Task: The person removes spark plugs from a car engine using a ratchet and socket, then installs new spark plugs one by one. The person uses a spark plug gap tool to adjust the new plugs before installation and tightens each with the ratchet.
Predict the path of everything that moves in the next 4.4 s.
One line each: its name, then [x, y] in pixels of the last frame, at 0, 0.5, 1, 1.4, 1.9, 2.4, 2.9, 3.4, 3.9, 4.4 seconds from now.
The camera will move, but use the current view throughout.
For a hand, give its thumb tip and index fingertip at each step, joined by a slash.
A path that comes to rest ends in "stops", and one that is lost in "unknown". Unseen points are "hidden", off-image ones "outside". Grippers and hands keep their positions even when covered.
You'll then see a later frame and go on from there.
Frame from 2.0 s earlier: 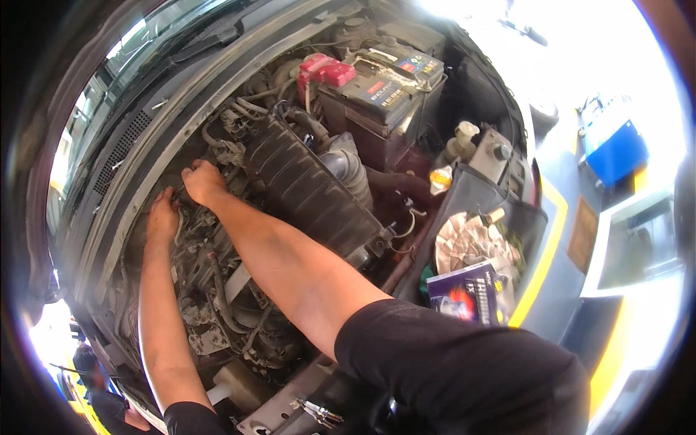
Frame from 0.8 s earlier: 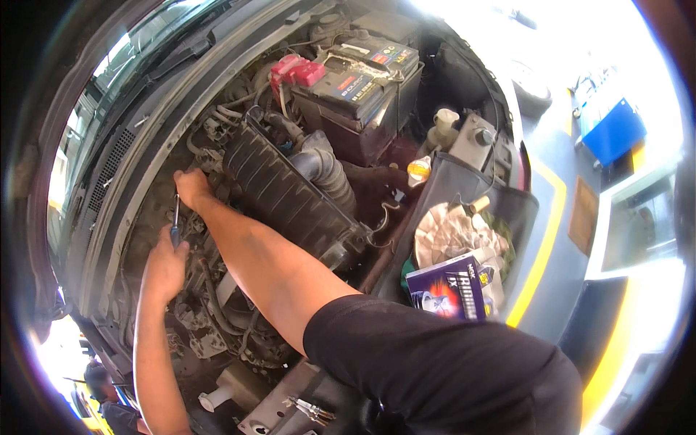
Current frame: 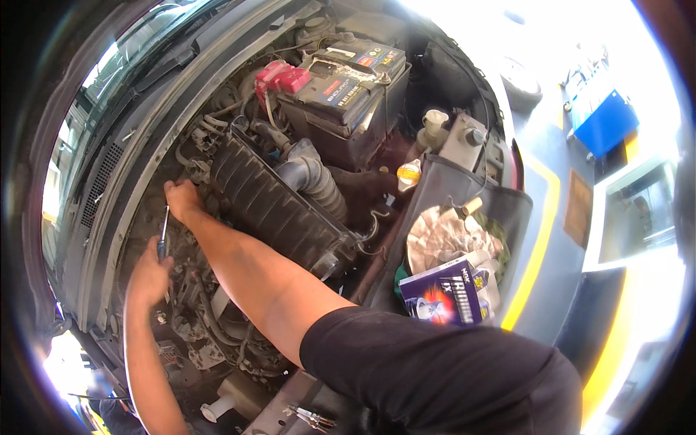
ratchet wrench with blue handle: [163, 236] [165, 241] [150, 235] [160, 231] [170, 221] [166, 213] [165, 217] [163, 222] [161, 217] [158, 218]
left hand: [163, 256]/[156, 243] [171, 255]/[154, 240] [150, 247]/[143, 232] [158, 246]/[153, 233] [170, 230]/[164, 224] [165, 219]/[161, 218] [165, 223]/[163, 223] [166, 221]/[159, 220] [162, 220]/[157, 213] [159, 220]/[153, 211]
right hand: [166, 186]/[174, 189] [165, 191]/[172, 195] [158, 197]/[169, 200] [168, 180]/[175, 189] [169, 179]/[176, 190] [171, 171]/[179, 187] [171, 175]/[178, 191] [167, 178]/[174, 192] [166, 183]/[173, 196] [166, 185]/[174, 202]

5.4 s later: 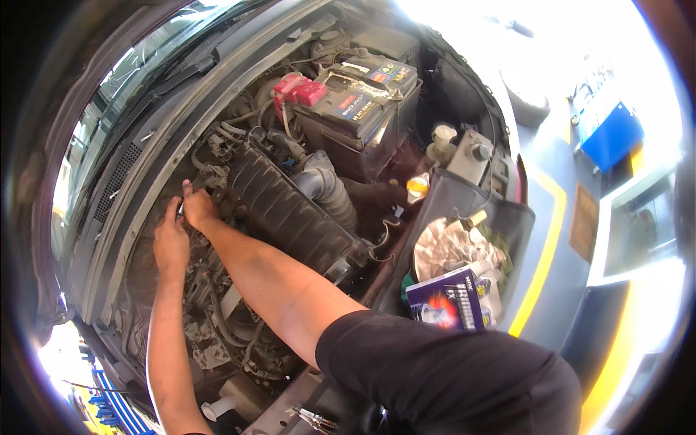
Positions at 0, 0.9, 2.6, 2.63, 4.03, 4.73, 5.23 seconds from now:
ratchet wrench with blue handle: [178, 214] [190, 245] [182, 248] [186, 247] [177, 218] [183, 211] [142, 201]
left hand: [177, 220]/[174, 200] [185, 206]/[177, 194] [182, 215]/[178, 206] [184, 214]/[180, 206] [178, 213]/[174, 203] [182, 214]/[177, 194] [151, 202]/[144, 189]

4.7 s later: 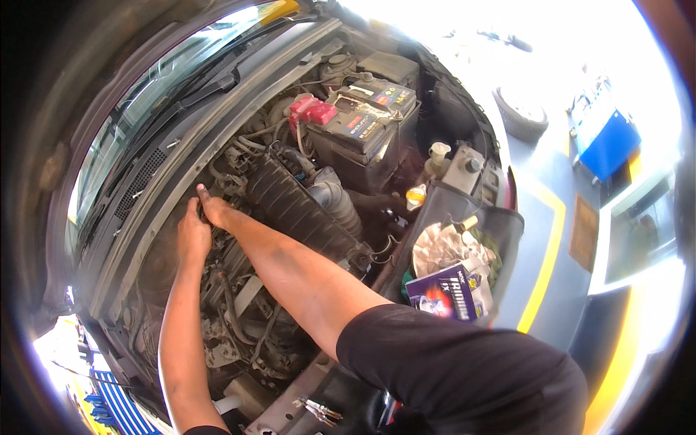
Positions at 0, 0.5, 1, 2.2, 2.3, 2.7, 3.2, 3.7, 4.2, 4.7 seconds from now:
ratchet wrench with blue handle: [200, 215] [164, 203] [320, 386] outside [313, 434] [337, 420] [370, 398] stops
left hand: [199, 218]/[195, 200] [172, 204]/[166, 192] [314, 396]/[312, 373] outside/[294, 433] outside/[301, 430] [361, 385]/[351, 364] [266, 317]/[266, 315] [237, 208]/[232, 203] stops
right hand: [197, 186]/[200, 208] [197, 195]/[211, 205] [203, 196]/[211, 202] [216, 200]/[220, 194] [216, 201]/[219, 193] [216, 201]/[221, 191] [206, 200]/[215, 203] [219, 203]/[220, 190] [217, 206]/[212, 202] [217, 204]/[216, 197]

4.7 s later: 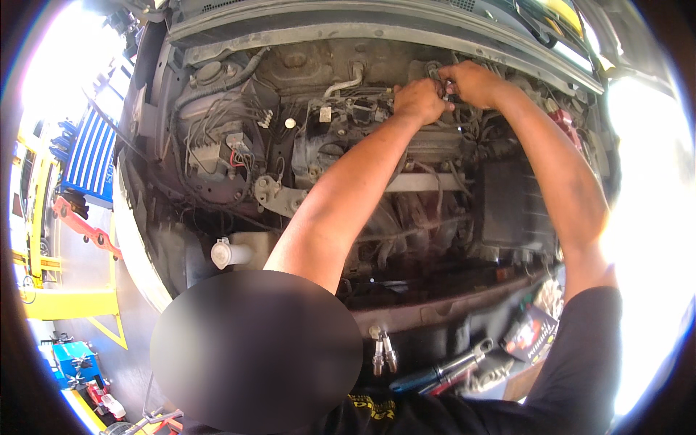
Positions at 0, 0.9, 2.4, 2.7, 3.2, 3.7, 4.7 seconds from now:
left hand: [452, 108]/[441, 99] [446, 109]/[443, 99] [454, 85]/[444, 77] [447, 83]/[436, 79] [448, 77]/[432, 75] [432, 94]/[435, 86] [424, 96]/[416, 84]
right hand: [449, 87]/[449, 81] [452, 96]/[454, 86] [426, 81]/[428, 83] [419, 79]/[440, 81] [425, 92]/[435, 79] [548, 202]/[543, 174] [549, 319]/[559, 305]

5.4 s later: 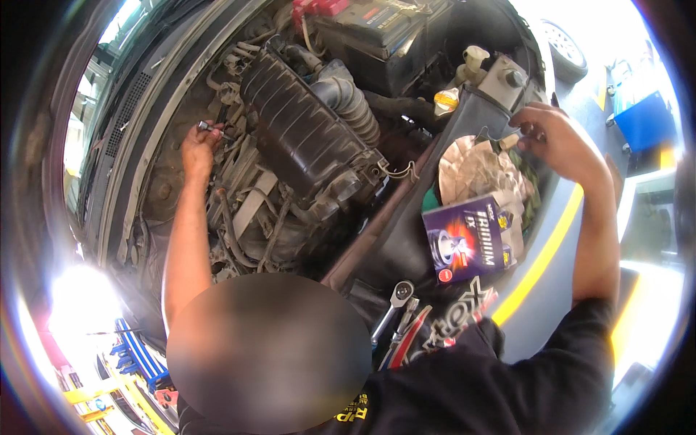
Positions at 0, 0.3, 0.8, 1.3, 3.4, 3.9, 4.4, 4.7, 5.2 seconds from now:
chrome socket extension bar: [215, 130] [219, 123] [213, 124] [220, 123] hidden hidden [224, 117] stops
small cardboard spark plug sleeve: [508, 141] [516, 142] [516, 235] hidden hidden hidden hidden hidden hidden
right hand: [529, 146]/[521, 125] [523, 152]/[519, 132] [528, 242]/[529, 219] [531, 234]/[534, 213] unknown

